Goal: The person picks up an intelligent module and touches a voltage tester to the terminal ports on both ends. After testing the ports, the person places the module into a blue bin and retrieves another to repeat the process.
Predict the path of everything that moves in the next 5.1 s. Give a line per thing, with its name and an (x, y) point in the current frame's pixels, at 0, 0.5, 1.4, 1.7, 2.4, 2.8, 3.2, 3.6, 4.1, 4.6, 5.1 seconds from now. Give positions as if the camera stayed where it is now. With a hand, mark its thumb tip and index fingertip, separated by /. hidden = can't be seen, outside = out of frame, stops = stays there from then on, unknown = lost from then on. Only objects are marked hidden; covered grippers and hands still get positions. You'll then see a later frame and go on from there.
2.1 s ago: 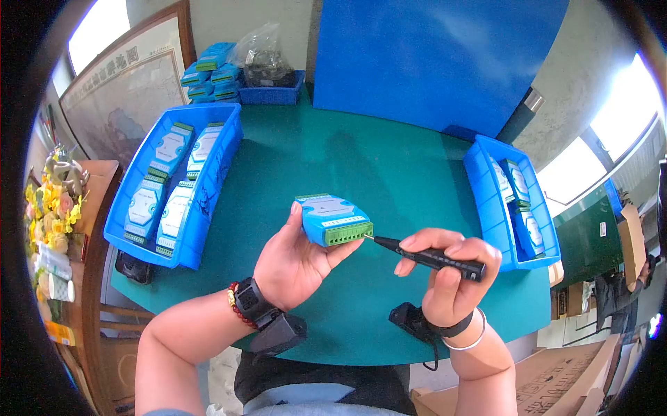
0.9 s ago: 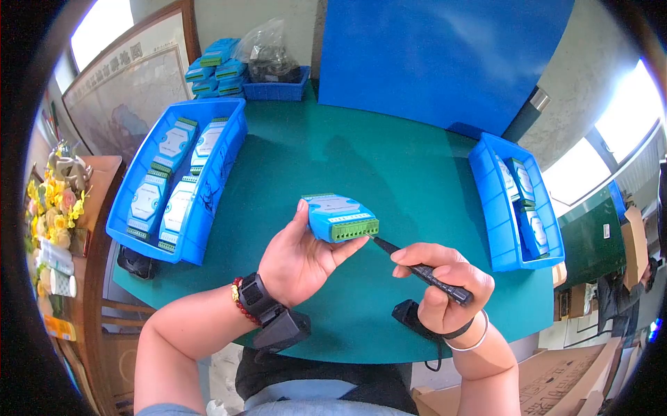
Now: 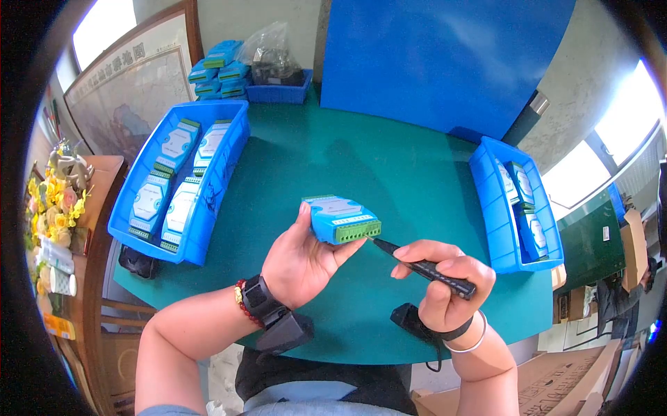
blue module with green terminals: (341, 218) (340, 218) (339, 217) (339, 218) (341, 219) (340, 218) (338, 217) (341, 219) (339, 218) (338, 217) (303, 184)
black pen-style voltage tester: (423, 267) (425, 265) (420, 264) (416, 271) (422, 267) (410, 278) (417, 271) (419, 264) (416, 276) (403, 284) (434, 228)
right hand: (434, 289)/(444, 265) (438, 284)/(445, 259) (435, 289)/(444, 259) (423, 297)/(433, 267) (438, 294)/(442, 263) (414, 299)/(423, 285) (429, 292)/(439, 269) (439, 288)/(444, 258) (430, 303)/(435, 276) (398, 312)/(414, 291) (468, 203)/(451, 201)

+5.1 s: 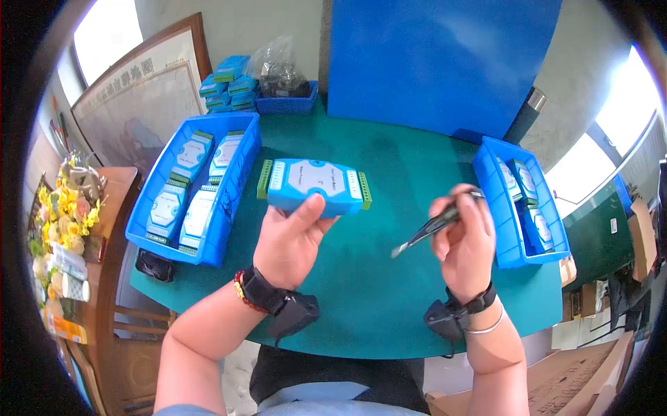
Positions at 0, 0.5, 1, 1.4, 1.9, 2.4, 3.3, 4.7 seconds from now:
blue module with green terminals: (314, 186) (383, 217) (341, 209) (332, 213) (338, 220) (345, 224) (355, 238) (343, 226)
black pen-style voltage tester: (436, 223) (430, 247) (417, 223) (419, 253) (416, 265) (417, 266) (407, 286) (405, 276)
left hand: (317, 199)/(319, 174) (353, 236)/(362, 182) (299, 187)/(355, 195) (286, 190)/(335, 189) (291, 200)/(337, 193) (303, 204)/(347, 201) (324, 207)/(366, 224) (304, 204)/(350, 210)
right hand: (465, 197)/(450, 196) (430, 205)/(418, 218) (447, 196)/(428, 190) (453, 247)/(447, 227) (422, 284)/(438, 248) (406, 288)/(432, 247) (409, 311)/(408, 288) (409, 303)/(411, 268)

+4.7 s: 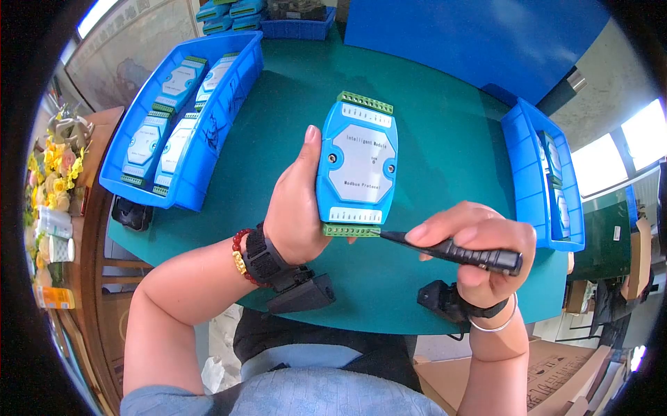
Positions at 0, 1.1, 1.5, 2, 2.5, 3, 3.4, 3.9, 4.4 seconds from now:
blue module with green terminals: (359, 165) (360, 167) (357, 166) (367, 173) (364, 169) (368, 174) (366, 172) (366, 175) (368, 177)
black pen-style voltage tester: (450, 251) (460, 233) (466, 226) (469, 220) (463, 230) (454, 237) (461, 251) (452, 242) (445, 257)
left hand: (308, 130)/(369, 145) (306, 133)/(368, 141) (299, 133)/(365, 137) (312, 139)/(374, 140) (310, 132)/(372, 142) (317, 136)/(378, 155) (312, 133)/(376, 146) (316, 136)/(377, 151) (317, 138)/(380, 154)
right hand: (452, 291)/(459, 239) (459, 270)/(492, 209) (471, 257)/(502, 201) (458, 235)/(494, 198) (501, 250)/(489, 201) (475, 256)/(476, 209) (502, 285)/(490, 233) (461, 283)/(469, 219) (479, 302)/(464, 246)

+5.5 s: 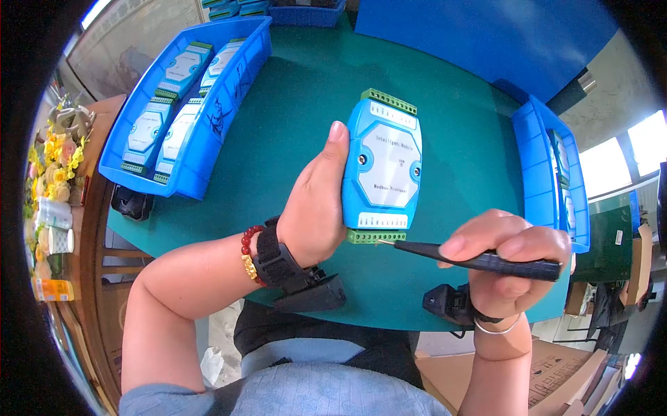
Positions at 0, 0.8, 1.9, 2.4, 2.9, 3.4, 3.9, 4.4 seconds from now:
blue module with green terminals: (384, 167) (388, 182) (387, 173) (383, 166) (378, 162) (378, 159) (364, 121) (372, 131)
black pen-style voltage tester: (475, 260) (460, 251) (458, 259) (466, 250) (462, 256) (470, 224) (524, 171) (548, 183)
left hand: (335, 123)/(398, 143) (348, 133)/(402, 161) (344, 129)/(398, 147) (330, 122)/(394, 139) (327, 125)/(387, 137) (344, 132)/(376, 135) (368, 112)/(363, 101) (349, 108)/(378, 117)
right hand: (514, 307)/(505, 249) (490, 291)/(473, 238) (483, 295)/(475, 243) (500, 292)/(498, 221) (460, 312)/(497, 228) (489, 238)/(499, 198) (572, 169)/(552, 152) (583, 202)/(565, 173)

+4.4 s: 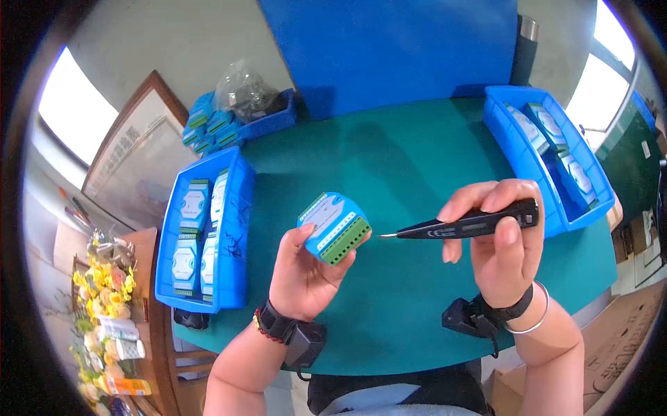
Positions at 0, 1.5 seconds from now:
black pen-style voltage tester: (466, 225) (447, 226)
right hand: (516, 223)/(493, 197) (484, 234)/(471, 203)

